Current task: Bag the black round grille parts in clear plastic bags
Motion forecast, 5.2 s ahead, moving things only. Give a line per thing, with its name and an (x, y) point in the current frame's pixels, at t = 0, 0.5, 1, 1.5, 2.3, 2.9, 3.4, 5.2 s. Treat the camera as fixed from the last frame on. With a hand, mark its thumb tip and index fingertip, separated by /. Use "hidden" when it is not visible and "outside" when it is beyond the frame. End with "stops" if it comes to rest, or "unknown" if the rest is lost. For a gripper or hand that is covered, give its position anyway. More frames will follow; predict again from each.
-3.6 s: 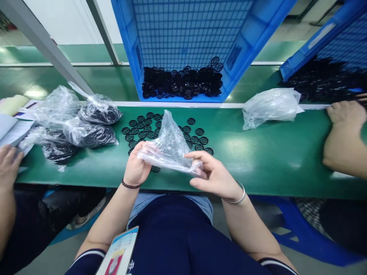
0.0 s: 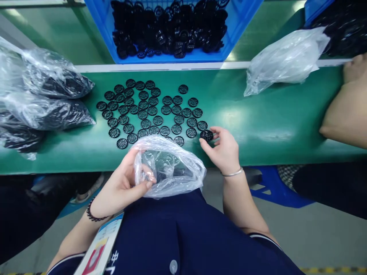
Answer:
clear plastic bag: (169, 167) (165, 171) (164, 175) (162, 170) (164, 168) (161, 165) (166, 167) (171, 157)
black round grille part: (191, 133) (191, 133) hidden hidden (189, 132) (186, 159) hidden hidden
left hand: (152, 181)/(146, 143) (150, 185)/(148, 150) (146, 190)/(145, 154) (146, 184)/(146, 152) (147, 178)/(148, 151) (150, 177)/(149, 145) (151, 179)/(152, 145) (154, 175)/(152, 143)
right hand: (204, 139)/(210, 129) (188, 144)/(186, 138) (170, 146)/(169, 135) (176, 142)/(175, 132) (185, 134)/(188, 126) (174, 162)/(171, 144) (202, 123)/(207, 118) (186, 126)/(182, 123)

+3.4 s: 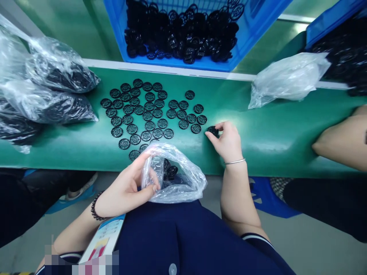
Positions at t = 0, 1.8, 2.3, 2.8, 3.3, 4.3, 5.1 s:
clear plastic bag: (173, 174) (177, 164) (177, 162) (177, 158) (177, 157) (176, 157) (174, 158)
black round grille part: (202, 120) (202, 120) (202, 120) (197, 106) (177, 138) hidden hidden
black round grille part: (183, 124) (183, 124) (183, 124) (183, 124) (183, 124) (183, 124) (182, 105)
left hand: (157, 185)/(160, 150) (158, 180)/(159, 147) (159, 175)/(158, 141) (160, 169)/(157, 135) (160, 165)/(163, 132) (157, 170)/(160, 133) (156, 174)/(166, 138)
right hand: (207, 130)/(212, 125) (192, 132)/(188, 129) (189, 122)/(192, 118) (195, 108)/(195, 101) (183, 144)/(183, 135) (187, 101)/(183, 97) (178, 110)/(174, 100)

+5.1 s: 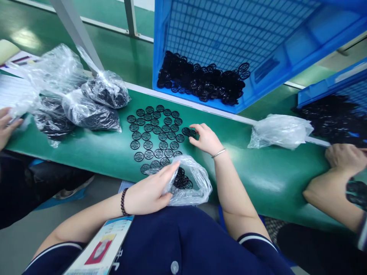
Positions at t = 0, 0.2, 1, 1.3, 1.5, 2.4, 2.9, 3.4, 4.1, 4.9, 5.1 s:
clear plastic bag: (185, 181) (184, 182) (183, 184) (184, 183) (183, 182) (182, 183) (182, 182) (179, 181) (183, 177) stops
black round grille part: hidden hidden hidden hidden hidden (170, 136) (170, 136) (170, 136) (173, 127) hidden hidden
left hand: (167, 192)/(180, 162) (167, 195)/(181, 166) (166, 199)/(186, 186) (166, 196)/(184, 177) (164, 193)/(179, 169) (164, 198)/(186, 185) (164, 192)/(180, 171) (164, 186)/(176, 158) (163, 187)/(177, 159) (161, 183)/(172, 154) (160, 185)/(169, 157)
right hand: (189, 137)/(187, 128) (186, 134)/(182, 127) (178, 157)/(182, 152) (183, 147)/(179, 137) (180, 142)/(178, 136) (175, 151)/(173, 146) (173, 155)/(170, 153) (182, 168)/(178, 160) (175, 131)/(172, 123) (181, 141)/(180, 137) (176, 125)/(178, 120)

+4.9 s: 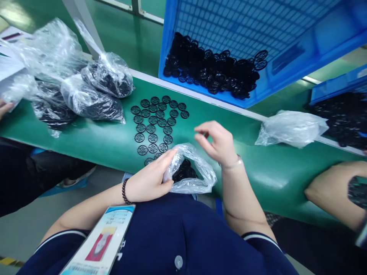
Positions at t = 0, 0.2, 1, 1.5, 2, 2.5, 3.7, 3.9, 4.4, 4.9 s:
clear plastic bag: (189, 170) (189, 172) (185, 167) (187, 168) (188, 169) (188, 171) (181, 170) (189, 172) (186, 175) (185, 172)
black round grille part: (185, 115) (184, 115) (193, 162) hidden hidden hidden hidden hidden hidden hidden
black round grille part: hidden (172, 113) (172, 113) (173, 114) (173, 123) hidden hidden hidden hidden hidden
black round grille part: hidden hidden hidden hidden hidden hidden (163, 139) (163, 139) (162, 146) (181, 132)
left hand: (169, 178)/(180, 149) (167, 180)/(177, 152) (168, 172)/(177, 144) (167, 176)/(176, 147) (167, 177)/(178, 148) (169, 178)/(180, 146) (169, 176)/(179, 146) (171, 185)/(188, 159) (171, 190)/(193, 172) (169, 182)/(181, 152)
right hand: (190, 136)/(189, 131) (182, 117)/(184, 112) (193, 166)/(185, 158) (178, 118)/(173, 114) (174, 125)/(167, 121) (186, 162)/(181, 154) (183, 174)/(178, 168) (180, 140)/(177, 139) (165, 148)/(156, 146) (178, 140)/(173, 136)

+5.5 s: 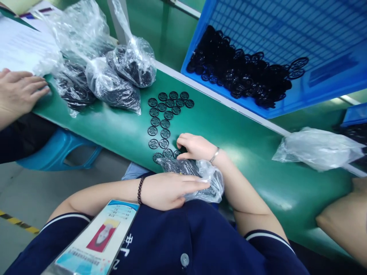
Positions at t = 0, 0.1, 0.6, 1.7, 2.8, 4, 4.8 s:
clear plastic bag: (198, 180) (198, 180) (197, 183) (204, 188) (199, 182) (191, 174) (192, 169)
black round grille part: (181, 150) (179, 151) (171, 152) hidden hidden hidden hidden
black round grille part: (158, 158) (158, 158) (158, 158) (158, 158) (199, 139) hidden hidden
black round grille part: (153, 144) (153, 144) (153, 144) (153, 144) (153, 144) (159, 139) hidden
left hand: (183, 197)/(211, 186) (182, 197)/(211, 185) (183, 199)/(210, 187) (186, 198)/(212, 179) (182, 185)/(201, 157) (174, 181)/(193, 152) (176, 174)/(189, 145)
right hand: (180, 155)/(182, 148) (178, 155)/(178, 146) (175, 154)/(168, 150) (191, 151)/(190, 149) (191, 149)/(186, 141) (163, 142)/(160, 136) (163, 128)/(161, 121)

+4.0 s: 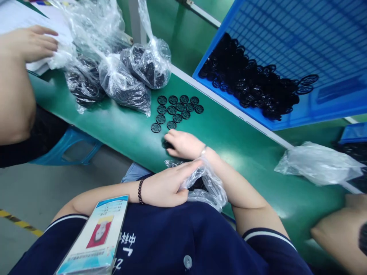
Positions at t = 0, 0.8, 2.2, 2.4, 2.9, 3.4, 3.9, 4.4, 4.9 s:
clear plastic bag: (202, 183) (203, 178) (206, 180) (205, 176) (205, 171) (210, 170) (208, 167) (207, 169) (210, 172)
black round grille part: hidden hidden (190, 106) (190, 106) (190, 106) (190, 106) (201, 111) (199, 115) hidden
left hand: (184, 189)/(204, 161) (185, 182)/(200, 153) (187, 183)/(204, 153) (186, 180)/(200, 151) (185, 175)/(201, 146) (189, 172)/(203, 142) (186, 170)/(197, 141) (187, 172)/(196, 141) (190, 174)/(201, 142)
right hand: (170, 146)/(168, 140) (170, 132)/(169, 124) (203, 115)/(205, 107) (197, 110)/(198, 103) (199, 108)/(196, 102) (209, 140)/(205, 130) (200, 116)/(196, 112) (198, 120)/(195, 112) (200, 126)/(201, 125)

